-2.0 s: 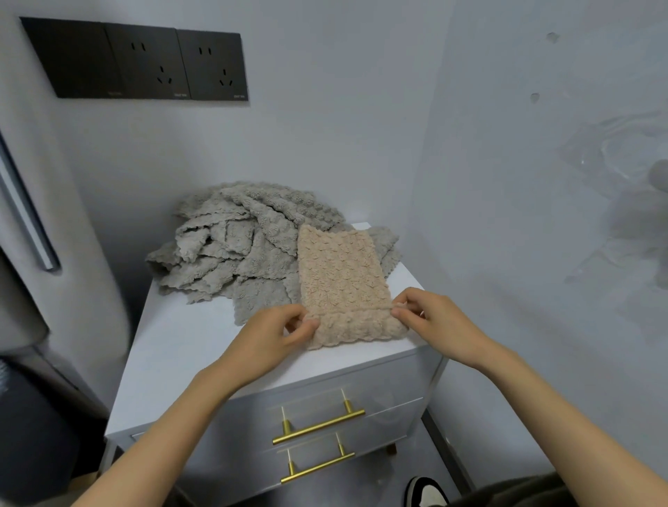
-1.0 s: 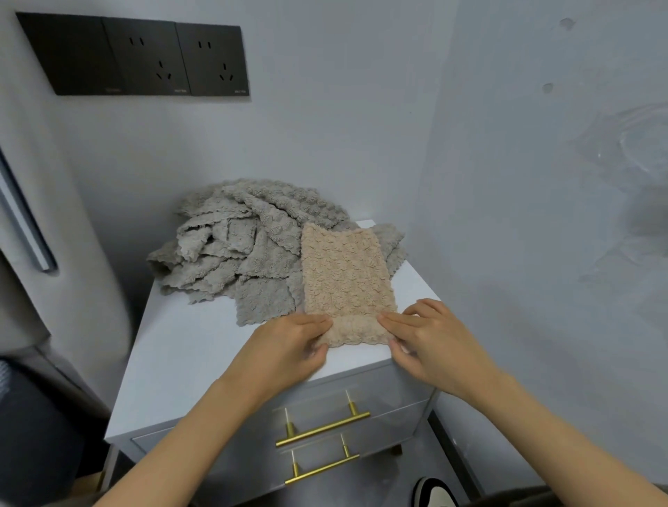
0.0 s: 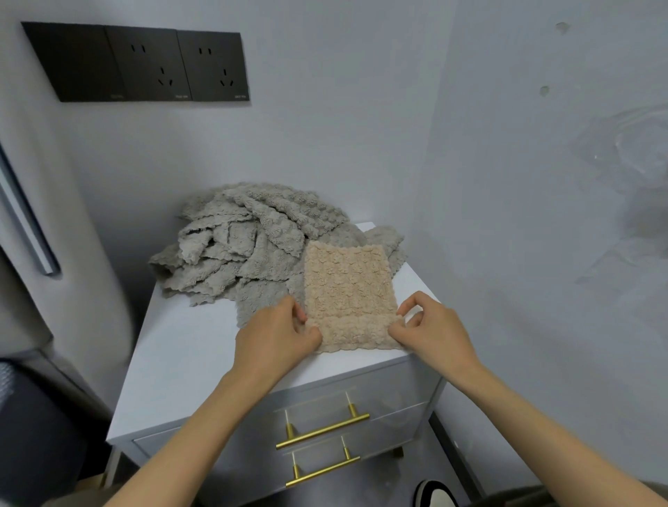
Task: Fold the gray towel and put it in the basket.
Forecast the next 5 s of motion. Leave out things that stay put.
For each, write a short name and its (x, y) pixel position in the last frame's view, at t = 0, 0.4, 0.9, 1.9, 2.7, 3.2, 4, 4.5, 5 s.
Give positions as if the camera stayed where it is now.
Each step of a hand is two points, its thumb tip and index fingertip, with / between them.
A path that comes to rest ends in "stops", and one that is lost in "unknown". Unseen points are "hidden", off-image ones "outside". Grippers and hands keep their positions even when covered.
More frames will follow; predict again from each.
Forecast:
beige textured towel: (351, 298) (350, 294) (349, 295) (352, 309) (351, 308) (355, 321) (355, 329) (343, 323) (373, 308)
left hand: (316, 328)/(306, 319) (325, 340)/(339, 329) (318, 339)/(337, 316) (318, 323)/(309, 315) (318, 342)/(338, 313) (319, 321)/(316, 338) (323, 331)/(338, 323) (322, 333)/(339, 303) (349, 312)/(351, 300)
right hand: (394, 325)/(399, 321) (384, 333)/(371, 326) (389, 345)/(372, 321) (394, 320)/(399, 309) (385, 350)/(368, 323) (391, 319)/(383, 319) (385, 325)/(370, 319) (363, 331)/(355, 297) (390, 302)/(395, 281)

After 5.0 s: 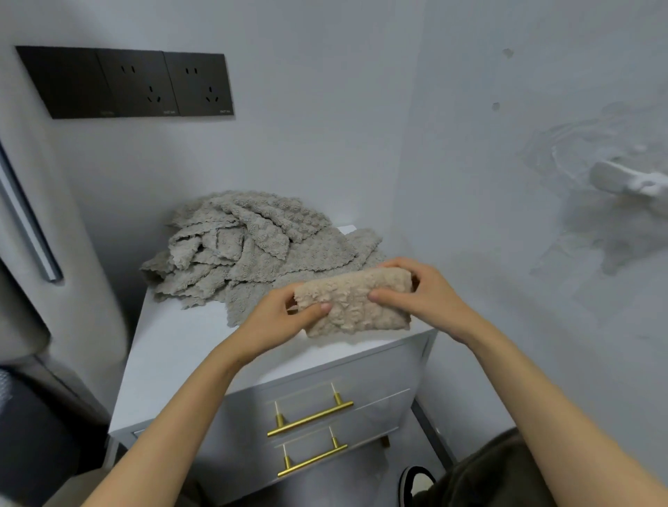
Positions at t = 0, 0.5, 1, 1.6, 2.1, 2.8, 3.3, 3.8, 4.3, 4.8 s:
beige textured towel: (353, 302) (498, 328) outside outside outside outside outside outside outside hidden
left hand: (331, 306)/(333, 296) (483, 380)/(468, 332) outside outside outside outside outside outside outside outside
right hand: (367, 295)/(371, 277) (487, 255)/(495, 269) outside outside outside outside outside outside outside outside

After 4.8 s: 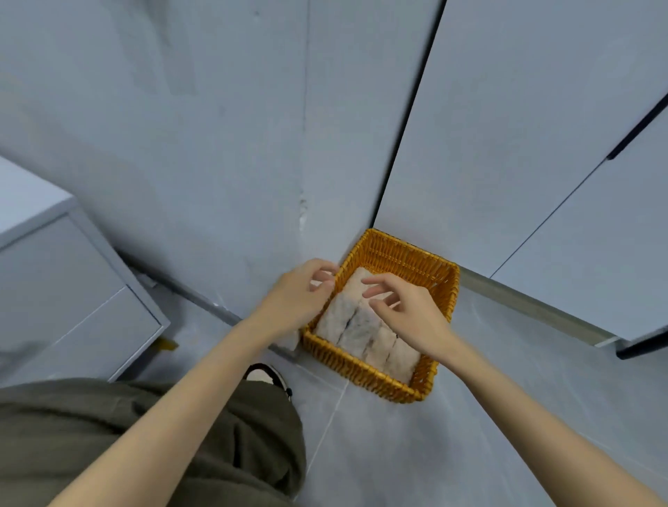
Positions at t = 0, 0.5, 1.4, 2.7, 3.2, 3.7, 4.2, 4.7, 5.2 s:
left hand: (332, 279)/(341, 269) outside/(17, 156) outside outside outside outside outside outside outside
right hand: (371, 298)/(360, 282) (140, 218)/(109, 187) outside outside outside outside outside outside outside

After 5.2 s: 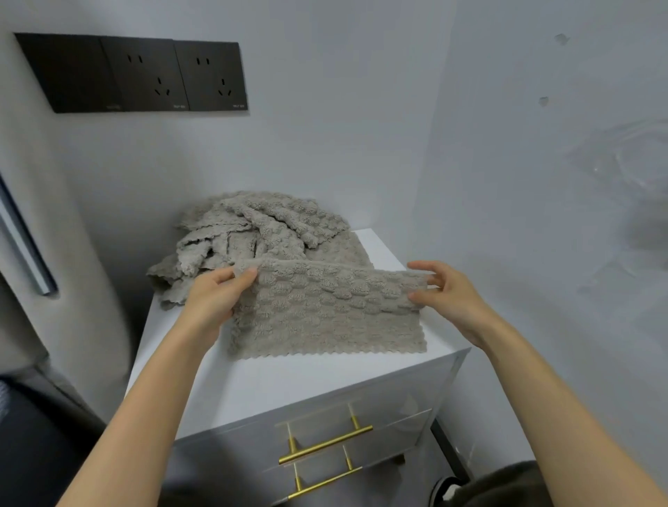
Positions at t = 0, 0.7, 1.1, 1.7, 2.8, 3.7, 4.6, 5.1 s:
gray textured towel: (330, 308) (361, 315) (358, 334) (354, 332) (358, 337) (375, 303) stops
left hand: (259, 265)/(241, 286) (273, 258)/(271, 284) (287, 302)/(259, 318) (265, 292)/(257, 305) (331, 315)/(321, 289) (362, 327)/(367, 328) (363, 391)/(368, 332) (363, 380)/(365, 333)
right hand: (408, 296)/(407, 265) (458, 240)/(453, 249) (430, 289)/(437, 292) (433, 299)/(443, 308) (426, 324)/(438, 321) (377, 247)/(369, 224) (415, 393)/(394, 349) (424, 348)/(413, 342)

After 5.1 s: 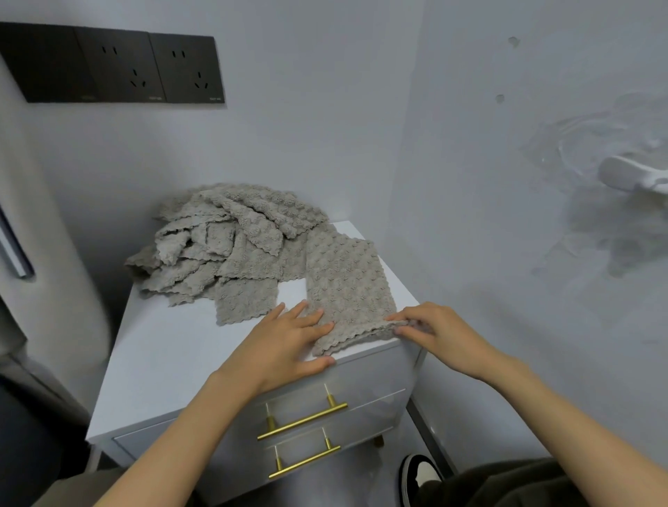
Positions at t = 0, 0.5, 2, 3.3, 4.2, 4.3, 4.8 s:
left hand: (336, 357)/(339, 316) (328, 319)/(321, 339) (324, 332)/(341, 322) (340, 325)/(350, 312) (318, 308)/(327, 312) (320, 307)/(324, 306) (330, 325)/(343, 313)
right hand: (393, 327)/(383, 323) (399, 318)/(411, 336) (396, 337)/(381, 319) (374, 331)/(363, 312) (390, 302)/(393, 308) (389, 301)/(396, 304) (379, 326)/(360, 310)

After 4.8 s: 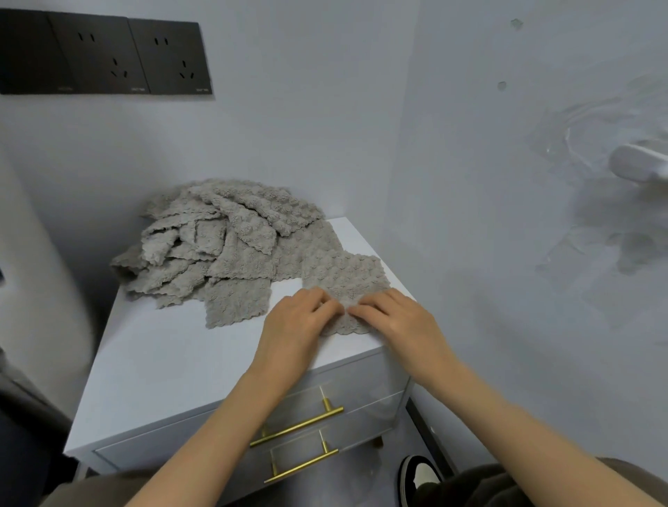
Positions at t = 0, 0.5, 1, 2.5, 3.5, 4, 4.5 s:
gray textured towel: (344, 291) (347, 292) (350, 300) (349, 299) (355, 315) (381, 301) (548, 401)
left hand: (325, 327)/(338, 314) (316, 325)/(328, 313) (312, 308)/(326, 300) (320, 315)/(328, 300) (316, 303)/(301, 318) (338, 299)/(329, 308) (473, 370)/(455, 378)
right hand: (376, 327)/(355, 311) (381, 329)/(365, 307) (394, 309)/(391, 315) (390, 309)/(376, 287) (391, 295)/(407, 311) (433, 267)/(433, 274) (636, 360)/outside

